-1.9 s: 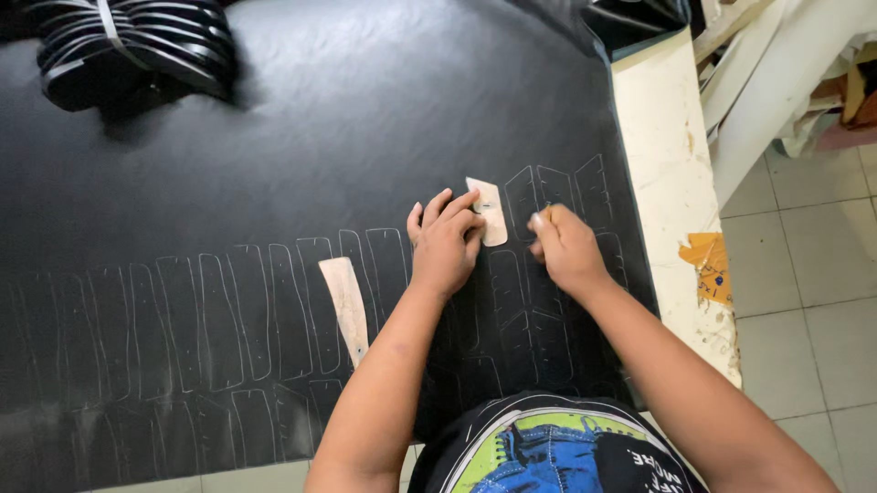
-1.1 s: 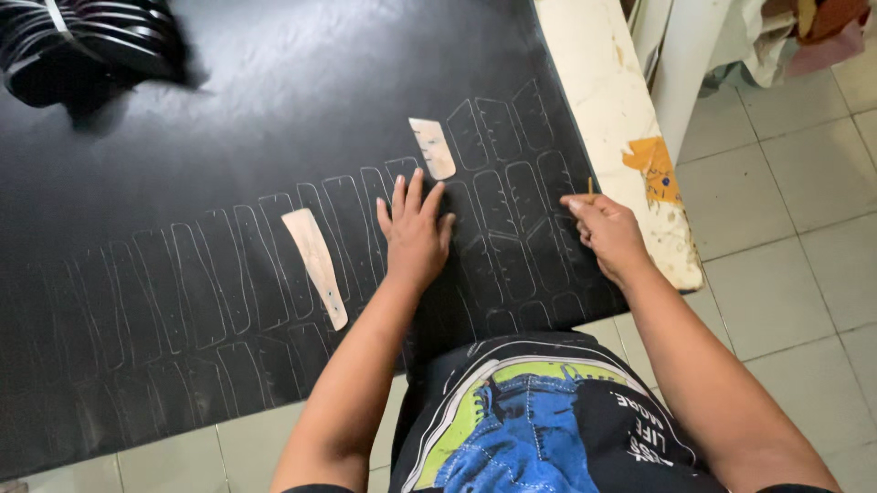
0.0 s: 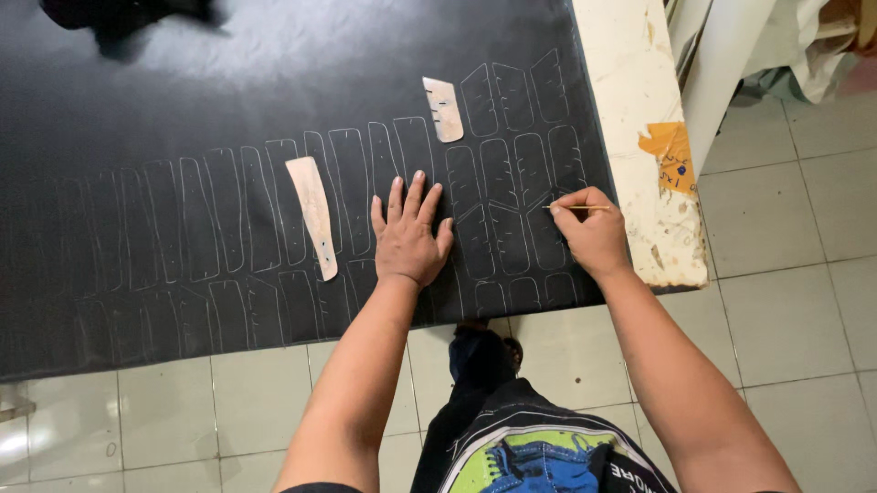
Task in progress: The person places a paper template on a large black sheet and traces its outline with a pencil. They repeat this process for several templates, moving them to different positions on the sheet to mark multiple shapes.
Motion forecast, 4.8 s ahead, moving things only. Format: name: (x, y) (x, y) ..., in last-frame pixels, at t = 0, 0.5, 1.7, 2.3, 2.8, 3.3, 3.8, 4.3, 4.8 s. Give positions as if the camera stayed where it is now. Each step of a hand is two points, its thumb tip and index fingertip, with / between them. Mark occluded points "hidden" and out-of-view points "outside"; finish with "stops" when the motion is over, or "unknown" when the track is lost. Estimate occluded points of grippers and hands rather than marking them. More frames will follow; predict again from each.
thin yellow pencil: (578, 207) (576, 200) (616, 199) (553, 201) (541, 207) (510, 211) (499, 200) (540, 106) (504, 57)
right hand: (556, 207)/(562, 207) (554, 199)/(558, 200) (592, 196)/(601, 199) (532, 202)/(535, 202) (517, 210)/(523, 209) (489, 215)/(491, 211) (480, 204)/(481, 201) (516, 104)/(522, 105) (483, 58)/(488, 58)

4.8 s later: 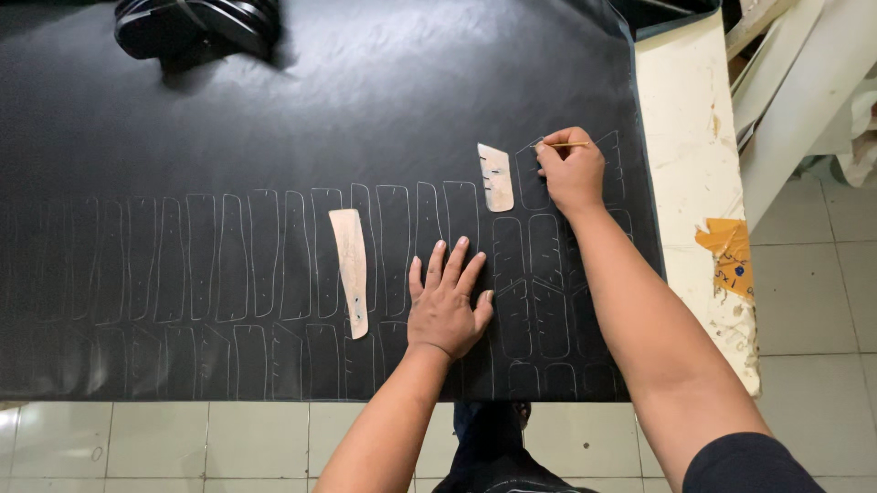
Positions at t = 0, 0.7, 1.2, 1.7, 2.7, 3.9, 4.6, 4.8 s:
thin yellow pencil: (563, 145) (599, 144) (649, 144) (585, 142) (544, 155) hidden hidden hidden
large black sheet: (329, 212) (329, 212) (329, 212) (329, 212) (329, 212) (347, 219) (319, 228) (319, 228)
left hand: (488, 296)/(479, 253) (488, 295)/(480, 252) (488, 294)/(479, 251) (488, 295)/(479, 252) (488, 295)/(479, 252) (512, 300)/(496, 264) (454, 261)/(450, 275) (454, 257)/(448, 258)
right hand: (541, 143)/(546, 143) (579, 142)/(582, 145) (625, 139)/(632, 137) (571, 136)/(568, 136) (531, 149)/(527, 147) (628, 433)/(625, 422) (549, 223)/(557, 218) (560, 237)/(575, 223)

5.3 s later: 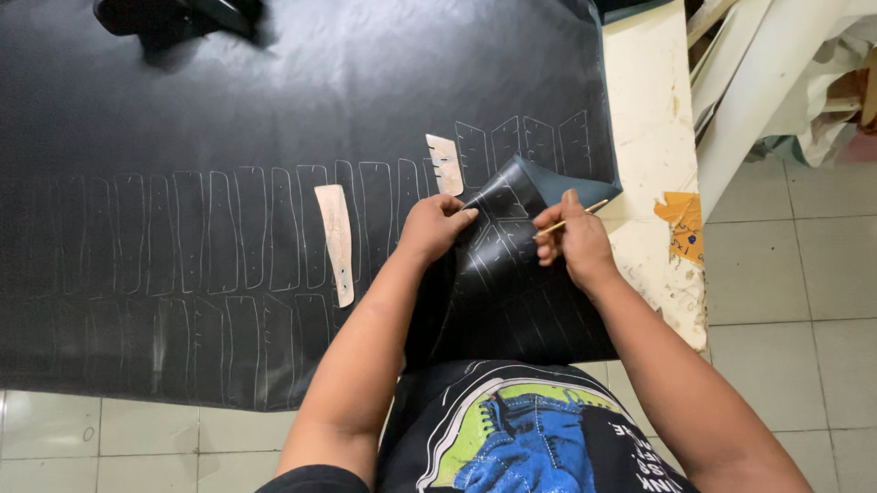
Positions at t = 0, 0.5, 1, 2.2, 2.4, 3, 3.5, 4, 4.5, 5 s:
long tapered paper template: (337, 244) (337, 244) (337, 244) (337, 244) (337, 244) (288, 243) (236, 246) (84, 289) (46, 291) (22, 270)
thin yellow pencil: (573, 218) (653, 256) hidden hidden hidden (364, 238) (300, 224) (242, 213) (199, 218) (130, 229)
large black sheet: (308, 205) (321, 210) (338, 222) (306, 170) stops
left hand: (474, 214)/(463, 211) (525, 297)/(526, 286) (493, 317)/(499, 282) (346, 285)/(339, 247) (344, 285)/(343, 249) (287, 302)/(263, 275) (240, 294)/(236, 288) (83, 339)/(87, 333) (37, 340)/(44, 330) outside/(8, 303)
right hand: (574, 193)/(542, 225) (649, 231)/(625, 223) (621, 304)/(613, 292) (584, 264)/(585, 257) (459, 256)/(447, 228) (378, 239)/(354, 207) (313, 226)/(293, 198) (249, 224)/(238, 193) (205, 225)/(196, 197) (135, 237)/(131, 207)

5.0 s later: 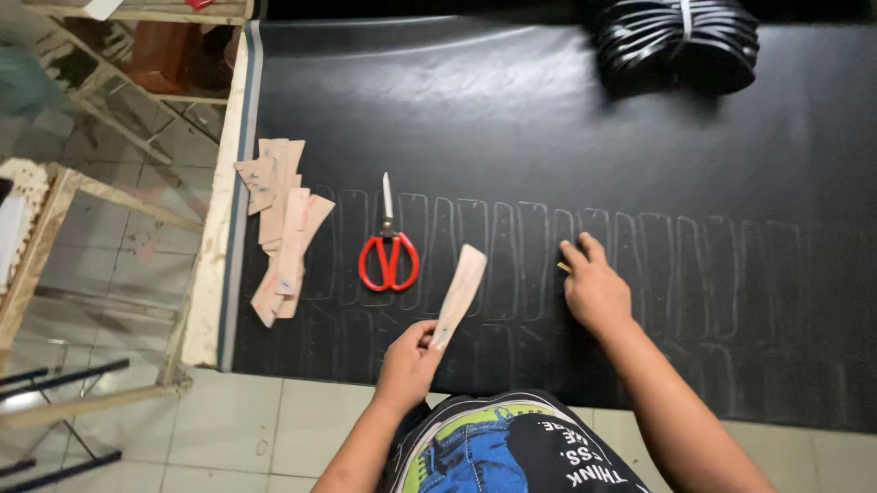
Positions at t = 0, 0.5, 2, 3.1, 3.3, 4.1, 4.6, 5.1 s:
long tapered paper template: (459, 297) (346, 262) (363, 307) (359, 296) (362, 301) (400, 249) stops
thin yellow pencil: (565, 268) (509, 270) (361, 256) (353, 301) (356, 305) (416, 210) (407, 210) (408, 212)
stack of paper templates: (284, 226) (284, 226) (266, 207) (260, 195) (265, 199) (296, 198) (286, 204) (277, 203)
left hand: (441, 345)/(441, 328) (316, 304)/(320, 287) (293, 271)/(258, 235) (303, 236)/(268, 195) (310, 228)/(275, 191) (319, 179)/(296, 178) (298, 177)/(302, 180) (327, 239)/(286, 199)
right hand: (575, 278)/(568, 247) (515, 279)/(511, 246) (371, 258)/(359, 231) (365, 312)/(363, 292) (367, 309)/(375, 297) (416, 216)/(424, 205) (373, 259)/(372, 235) (375, 259)/(374, 237)

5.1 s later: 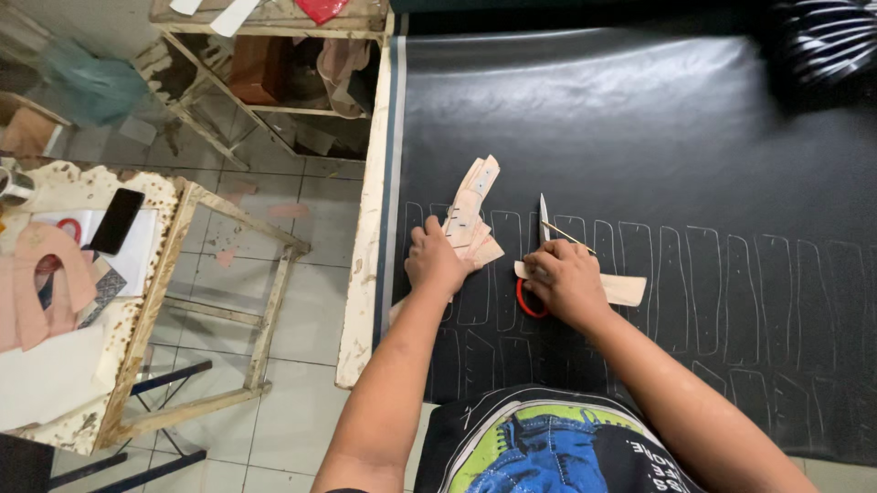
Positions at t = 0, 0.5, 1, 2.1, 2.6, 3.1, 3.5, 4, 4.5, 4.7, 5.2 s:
long tapered paper template: (586, 283) (593, 281) (593, 284) (499, 275) (499, 275) (499, 275) (555, 275) (566, 283) (506, 211) (494, 176) (494, 176)
thin yellow pencil: (569, 238) (565, 237) (567, 236) hidden hidden hidden (570, 239) (554, 220) (537, 199) (525, 191) (630, 294)
large black sheet: (637, 226) (637, 226) (637, 226) (637, 226) (637, 226) (637, 226) (637, 226) (637, 226) (637, 226) (637, 226) (641, 257)
stack of paper templates: (460, 233) (474, 245) (473, 250) (204, 252) (4, 312) (33, 322) (76, 257) stops
left hand: (479, 264)/(434, 222) (475, 263)/(441, 240) (483, 250)/(457, 252) (228, 236)/(244, 229) (22, 309)/(35, 311) (36, 334)/(73, 337) (333, 243)/(329, 226) (473, 300)/(487, 269) (412, 223)/(415, 198) (408, 220)/(405, 192) (407, 275)/(387, 260)
right hand: (528, 285)/(528, 263) (525, 286)/(524, 261) (526, 281)/(525, 260) (421, 293)/(430, 271) (416, 273)/(427, 262) (523, 228)/(532, 211) (577, 253)/(578, 231) (575, 300)/(582, 276) (483, 216)/(521, 211) (501, 183)/(532, 174) (775, 413)/(797, 458)

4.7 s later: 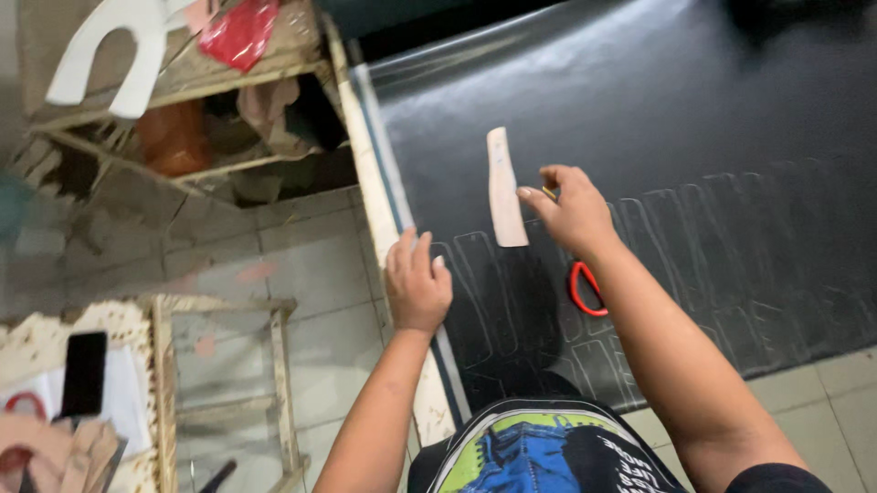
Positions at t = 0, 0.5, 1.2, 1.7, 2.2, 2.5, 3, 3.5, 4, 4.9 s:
long tapered paper template: (504, 190) (504, 190) (504, 190) (504, 190) (504, 190) (504, 190) (504, 190) (504, 190) (482, 183) (447, 172)
thin yellow pencil: (550, 193) (681, 261) (865, 356) hidden hidden hidden hidden (601, 190) (509, 213) (473, 184)
large black sheet: (637, 199) (663, 216) (672, 226) (652, 210) (627, 203) (641, 204) (612, 171) stops
left hand: (438, 262)/(425, 234) (455, 317)/(422, 306) (466, 383)/(461, 362) (457, 381)/(451, 367) (459, 380)/(451, 370) (466, 375)/(458, 373) (428, 366)/(419, 367) (477, 231)/(467, 195) (433, 167)/(422, 137) (433, 215)/(423, 185)
right hand: (524, 193)/(548, 173) (837, 323)/(867, 354) (826, 329)/(832, 355) (830, 340)/(842, 367) (817, 334)/(829, 360) (804, 326)/(817, 349) (640, 290)/(648, 269) (595, 194)/(599, 173) (495, 231)/(510, 197) (466, 204)/(461, 167)

